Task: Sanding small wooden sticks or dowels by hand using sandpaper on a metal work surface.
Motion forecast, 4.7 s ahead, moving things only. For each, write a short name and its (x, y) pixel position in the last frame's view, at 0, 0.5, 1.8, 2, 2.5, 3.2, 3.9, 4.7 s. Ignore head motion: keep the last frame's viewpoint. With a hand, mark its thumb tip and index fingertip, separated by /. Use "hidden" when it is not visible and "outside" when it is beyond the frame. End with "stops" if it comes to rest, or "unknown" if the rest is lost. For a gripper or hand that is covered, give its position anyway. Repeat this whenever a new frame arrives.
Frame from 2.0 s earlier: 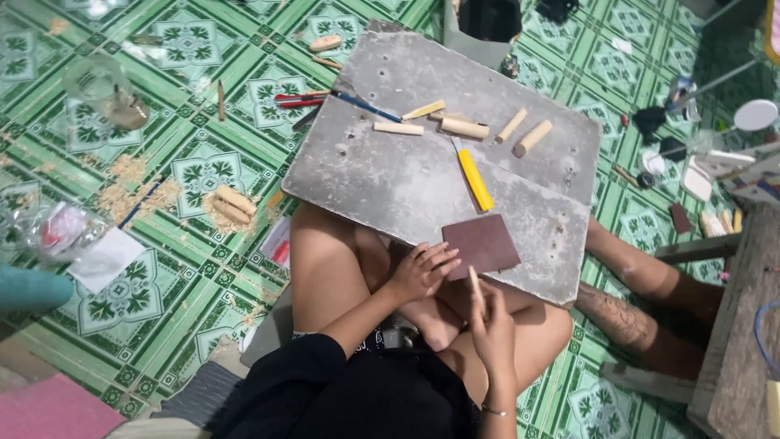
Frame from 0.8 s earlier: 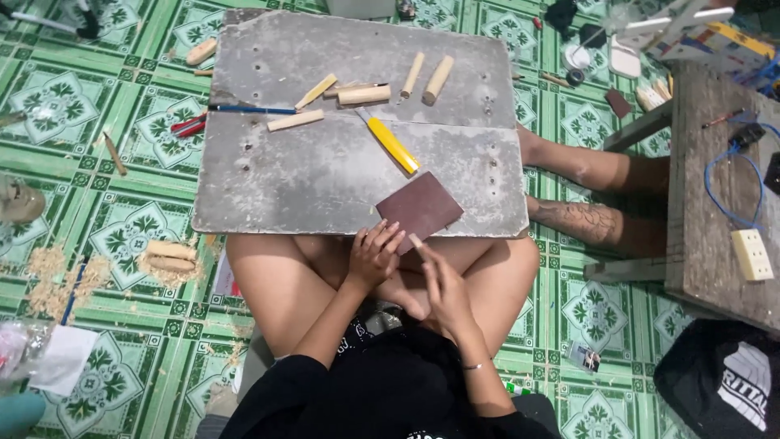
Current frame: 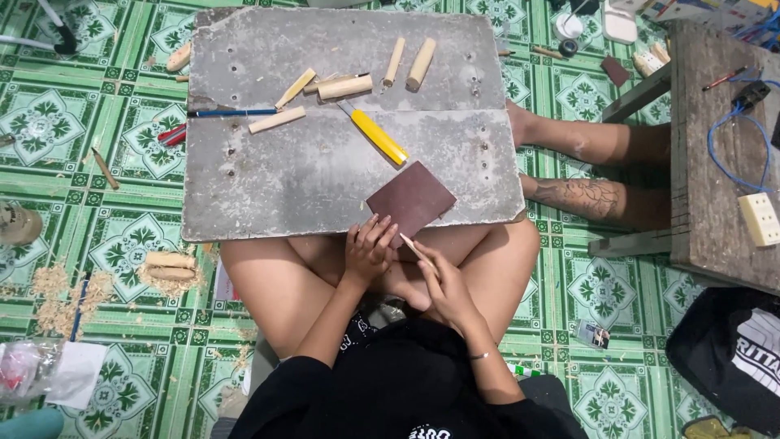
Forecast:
small pointed wooden stick: (414, 249) (431, 232) (440, 248) (442, 247) (460, 270) (416, 235) (418, 234) (427, 228)
right hand: (420, 262)/(415, 245) (435, 251)/(434, 233) (459, 250)/(442, 248) (461, 252)/(449, 248) (471, 259)/(464, 284) (426, 250)/(421, 230) (427, 251)/(420, 231) (434, 247)/(428, 226)

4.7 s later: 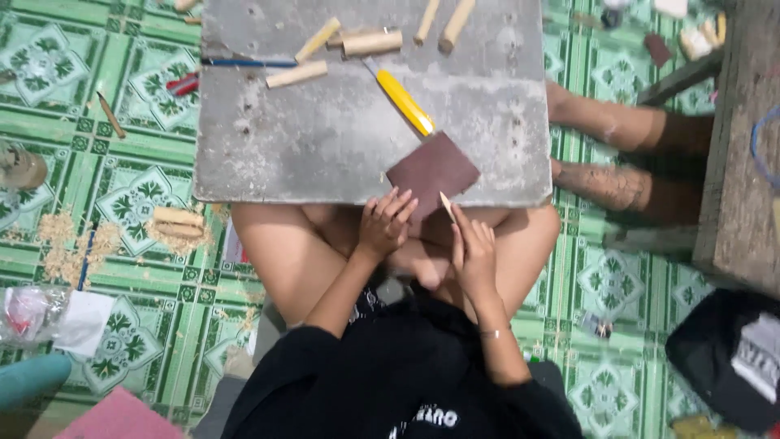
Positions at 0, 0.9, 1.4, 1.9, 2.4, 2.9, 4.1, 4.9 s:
small pointed wooden stick: (448, 207) (430, 218) (434, 214) (431, 216) (439, 216) (456, 210) (459, 208) (436, 223)
right hand: (454, 227)/(450, 205) (435, 236)/(432, 214) (441, 231)/(437, 210) (438, 234)/(434, 213) (446, 233)/(443, 213) (460, 227)/(458, 205) (461, 227)/(461, 206) (441, 239)/(440, 217)

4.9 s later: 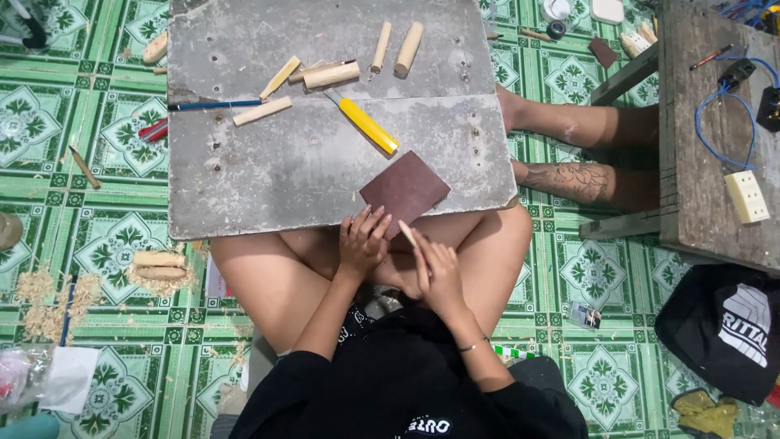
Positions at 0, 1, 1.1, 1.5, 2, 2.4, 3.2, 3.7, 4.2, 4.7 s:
small pointed wooden stick: (408, 235) (414, 227) (430, 217) (433, 214) (422, 221) (432, 220) (429, 224) (421, 231) (403, 240) (418, 230)
right hand: (414, 251)/(411, 230) (420, 245)/(416, 229) (438, 234)/(435, 215) (439, 232)/(437, 212) (426, 238)/(425, 220) (439, 240)/(437, 219) (434, 243)/(431, 219) (426, 248)/(424, 225) (408, 257)/(404, 235) (422, 249)/(418, 226)

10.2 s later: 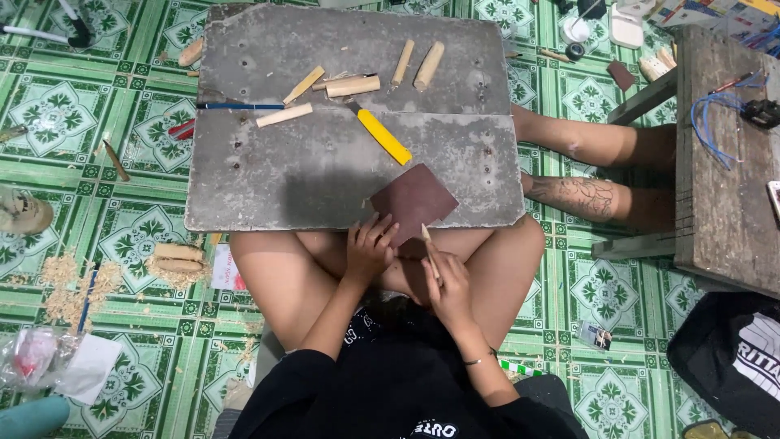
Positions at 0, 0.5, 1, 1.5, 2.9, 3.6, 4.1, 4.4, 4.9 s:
small pointed wooden stick: (430, 248) (439, 240) (419, 246) (420, 248) (452, 214) (457, 203) (445, 231) (439, 230) (423, 230)
right hand: (424, 261)/(426, 242) (439, 260)/(438, 241) (421, 268)/(419, 251) (423, 269)/(419, 251) (453, 237)/(464, 219) (468, 221)/(472, 200) (453, 247)/(448, 225) (443, 247)/(439, 223) (428, 246)/(425, 232)

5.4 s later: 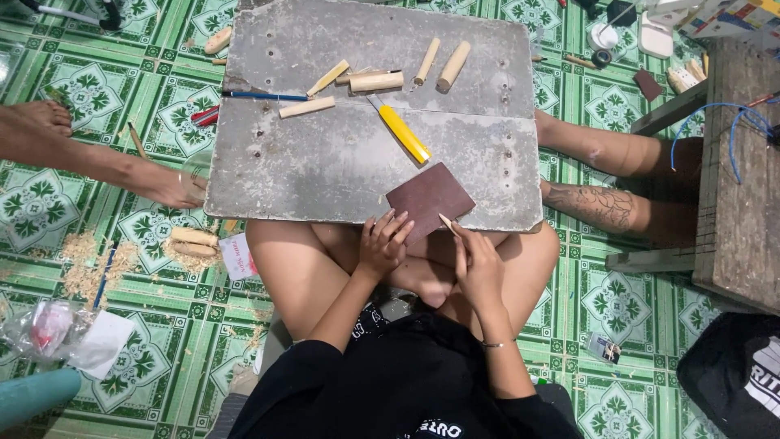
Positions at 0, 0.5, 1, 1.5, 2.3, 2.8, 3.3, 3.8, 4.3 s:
small pointed wooden stick: (448, 224) (448, 225) (439, 231) (450, 223) (449, 221) (431, 231) (445, 234) stops
right hand: (455, 240)/(453, 228) (448, 238)/(451, 234) (440, 242)/(440, 238) (451, 229)/(454, 221) (450, 234)/(457, 232) (433, 243)/(437, 239) (443, 241)/(449, 238) stops

